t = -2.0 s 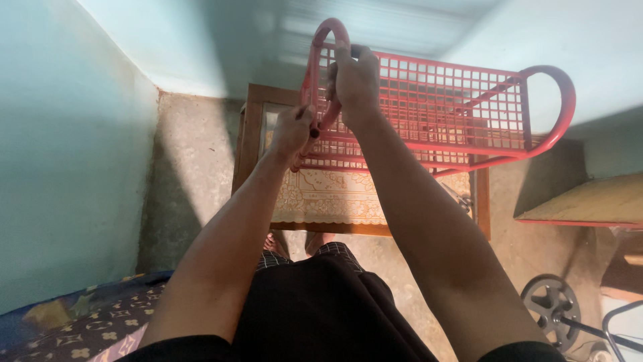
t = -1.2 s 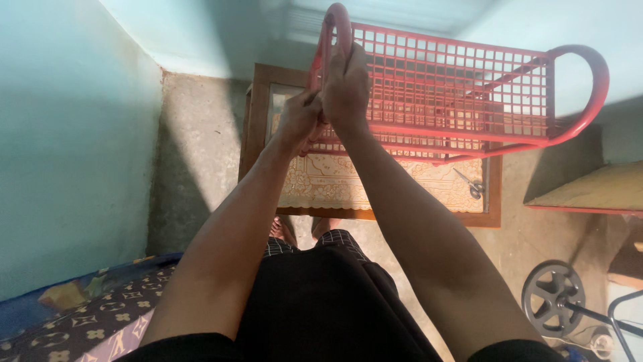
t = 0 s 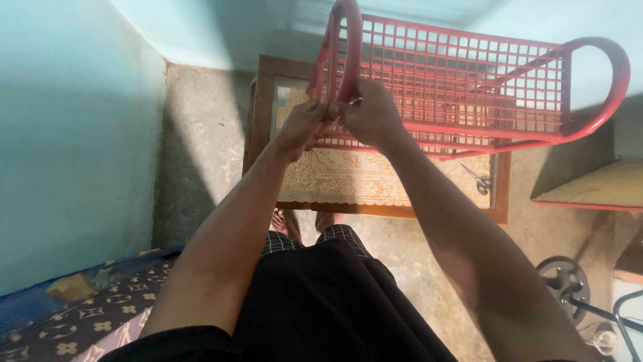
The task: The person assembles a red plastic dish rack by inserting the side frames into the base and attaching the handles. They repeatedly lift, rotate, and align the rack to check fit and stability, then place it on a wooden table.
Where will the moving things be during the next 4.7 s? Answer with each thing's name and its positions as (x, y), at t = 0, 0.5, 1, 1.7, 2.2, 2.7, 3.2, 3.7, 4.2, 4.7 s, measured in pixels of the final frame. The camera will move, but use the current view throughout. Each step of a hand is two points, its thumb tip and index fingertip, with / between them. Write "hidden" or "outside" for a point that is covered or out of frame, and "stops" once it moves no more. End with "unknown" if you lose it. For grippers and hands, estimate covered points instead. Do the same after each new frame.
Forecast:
red plastic dish rack: (452, 84) (448, 82) (449, 84) (453, 88) (462, 92) (440, 77) (408, 90) (397, 148) (390, 155) (400, 150)
left hand: (324, 96)/(338, 112) (327, 97)/(339, 100) (327, 96)/(339, 102) (374, 35)/(329, 14) (350, 74)/(330, 65) (336, 109)/(317, 90) (281, 73)/(277, 68) (275, 48)/(264, 41) (294, 50)/(281, 36) (293, 57)/(281, 45)
right hand: (335, 105)/(342, 102) (327, 104)/(340, 99) (330, 108)/(339, 100) (379, 128)/(376, 125) (381, 124)/(380, 123) (628, 53)/(602, 59) (537, 105)/(517, 101) (477, 241)/(470, 235) (465, 284)/(456, 274) (411, 26)/(417, 4)

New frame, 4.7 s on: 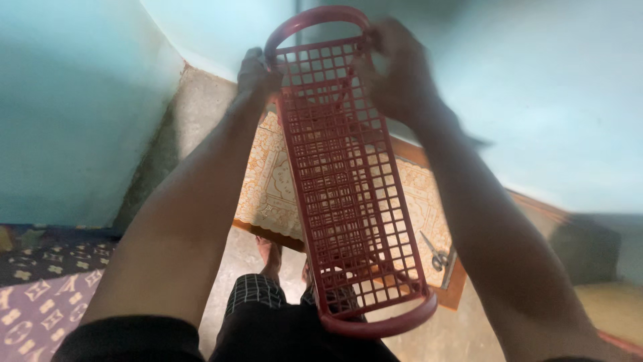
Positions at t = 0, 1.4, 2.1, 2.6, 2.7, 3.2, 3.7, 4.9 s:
red plastic dish rack: (347, 179) (345, 163) (342, 158) (335, 148) (339, 145) (325, 160) (350, 128) (349, 154)
left hand: (278, 70)/(271, 58) (279, 66)/(275, 49) (295, 159)/(297, 155) (285, 121)/(296, 130) (295, 109)/(279, 104) (321, 100)/(287, 85) (297, 68)/(305, 71) (295, 195)/(301, 197)
right hand: (362, 60)/(369, 43) (363, 22)/(359, 15) (388, 156)/(378, 163) (376, 151)/(378, 138) (362, 151)/(368, 141) (320, 168)/(337, 156) (418, 105)/(399, 105) (408, 135)/(396, 130)

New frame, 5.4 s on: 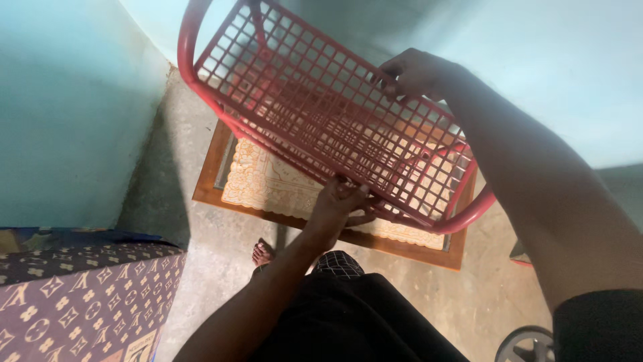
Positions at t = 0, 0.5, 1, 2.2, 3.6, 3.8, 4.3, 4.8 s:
red plastic dish rack: (332, 121) (334, 119) (348, 119) (362, 129) (374, 127) (372, 121) stops
left hand: (367, 189)/(360, 171) (385, 189)/(370, 168) (289, 159)/(293, 154) (217, 87)/(245, 107) (237, 54)/(256, 82) (229, 63)/(248, 87) (236, 70)/(215, 81) (343, 152)/(326, 110)
right hand: (388, 93)/(374, 81) (382, 87)/(366, 80) (383, 88)/(377, 78) (221, 107)/(232, 97) (501, 179)/(499, 177) (497, 173)/(497, 173) (483, 176)/(497, 174) (394, 153)/(432, 136)

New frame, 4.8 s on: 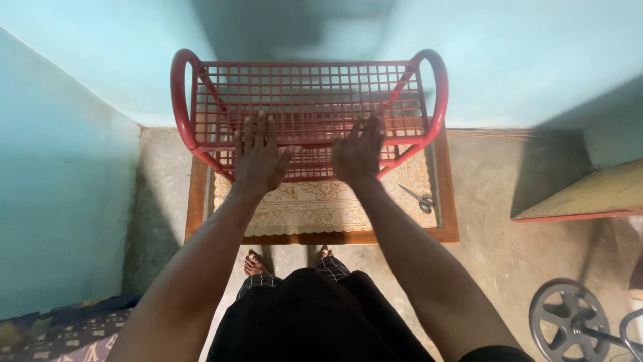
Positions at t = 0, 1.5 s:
red plastic dish rack: (308, 111) (289, 113)
left hand: (292, 145)/(269, 115) (326, 93)/(317, 43)
right hand: (337, 134)/(362, 111) (353, 61)/(320, 46)

